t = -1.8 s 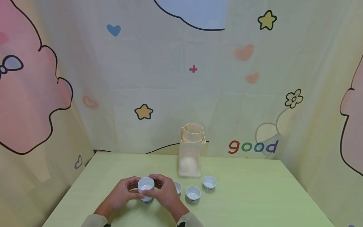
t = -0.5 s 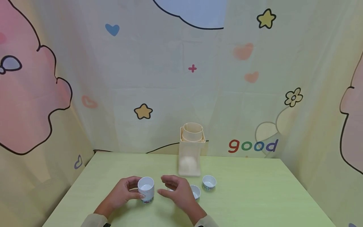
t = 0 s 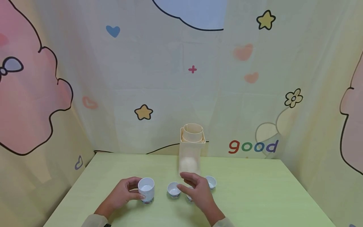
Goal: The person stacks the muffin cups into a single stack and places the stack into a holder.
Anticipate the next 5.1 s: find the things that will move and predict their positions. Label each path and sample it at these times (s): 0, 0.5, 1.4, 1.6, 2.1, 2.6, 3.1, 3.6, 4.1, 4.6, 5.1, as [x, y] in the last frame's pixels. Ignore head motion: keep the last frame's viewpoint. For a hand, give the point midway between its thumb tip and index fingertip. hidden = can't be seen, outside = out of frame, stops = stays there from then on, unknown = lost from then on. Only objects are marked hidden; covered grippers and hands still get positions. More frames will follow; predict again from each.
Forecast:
white patterned muffin cup: [211, 182] [211, 182] [211, 182] [211, 182] [210, 183] [209, 184] [210, 183] [208, 182] [204, 182] [199, 181] [191, 181]
right hand: [181, 175] [198, 171] [208, 173] [208, 174] [208, 176] [207, 177] [207, 176] [205, 175] [202, 174] [197, 174] [190, 175]

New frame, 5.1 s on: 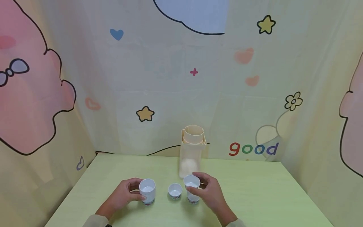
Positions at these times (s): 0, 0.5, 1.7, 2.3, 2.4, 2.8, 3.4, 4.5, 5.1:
white patterned muffin cup: [192, 182] [180, 183] [161, 178] [151, 179] [150, 180] [148, 181] [147, 185] stops
right hand: [191, 176] [181, 177] [163, 172] [153, 173] [152, 174] [150, 174] [150, 178] [150, 179] [159, 179]

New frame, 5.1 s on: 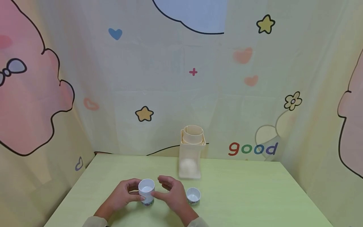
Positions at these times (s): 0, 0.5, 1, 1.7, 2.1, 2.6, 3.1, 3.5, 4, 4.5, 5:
white patterned muffin cup: [193, 196] [193, 196] [193, 196] [193, 196] [193, 196] [193, 195] [194, 194] [193, 193] [189, 190] [183, 188] [175, 185]
right hand: [158, 179] [175, 181] [189, 182] [193, 188] [193, 189] [193, 189] [194, 188] [193, 186] [189, 183] [183, 181] [175, 178]

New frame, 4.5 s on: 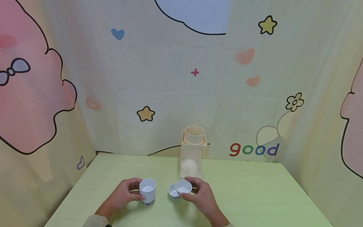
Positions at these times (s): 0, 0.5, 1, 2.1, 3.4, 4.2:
white patterned muffin cup: [184, 188] [176, 185] [167, 181] [151, 180] [147, 184] [147, 186]
right hand: [184, 181] [176, 179] [168, 175] [153, 175] [150, 177] [151, 179]

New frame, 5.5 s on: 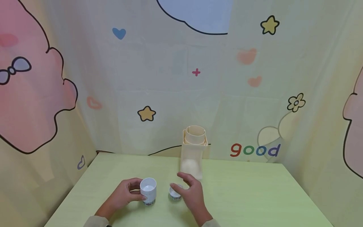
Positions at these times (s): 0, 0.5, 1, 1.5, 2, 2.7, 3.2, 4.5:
white patterned muffin cup: [175, 193] [175, 193] [176, 191] [177, 192] [177, 192] [173, 186] [166, 181] [147, 181]
right hand: [176, 174] [179, 182] [178, 185] [178, 185] [178, 185] [174, 179] [168, 174] [150, 174]

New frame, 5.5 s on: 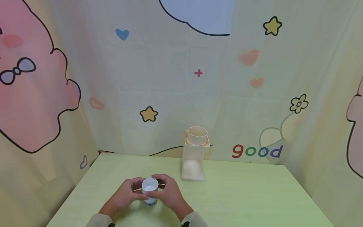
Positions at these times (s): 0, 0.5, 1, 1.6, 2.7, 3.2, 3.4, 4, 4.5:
stack of white patterned muffin cups: [150, 196] [150, 196] [150, 196] [151, 194] [150, 194] [152, 194] [153, 191] [160, 179] [168, 168]
white patterned muffin cup: [150, 186] [150, 186] [150, 186] [151, 187] [150, 187] [152, 186] [154, 184] [161, 172] [168, 160]
left hand: [153, 184] [152, 182] [153, 180] [153, 181] [152, 181] [154, 180] [155, 178] [162, 167] [168, 157]
right hand: [153, 179] [155, 178] [155, 179] [156, 179] [157, 181] [159, 181] [161, 179] [168, 168] [174, 157]

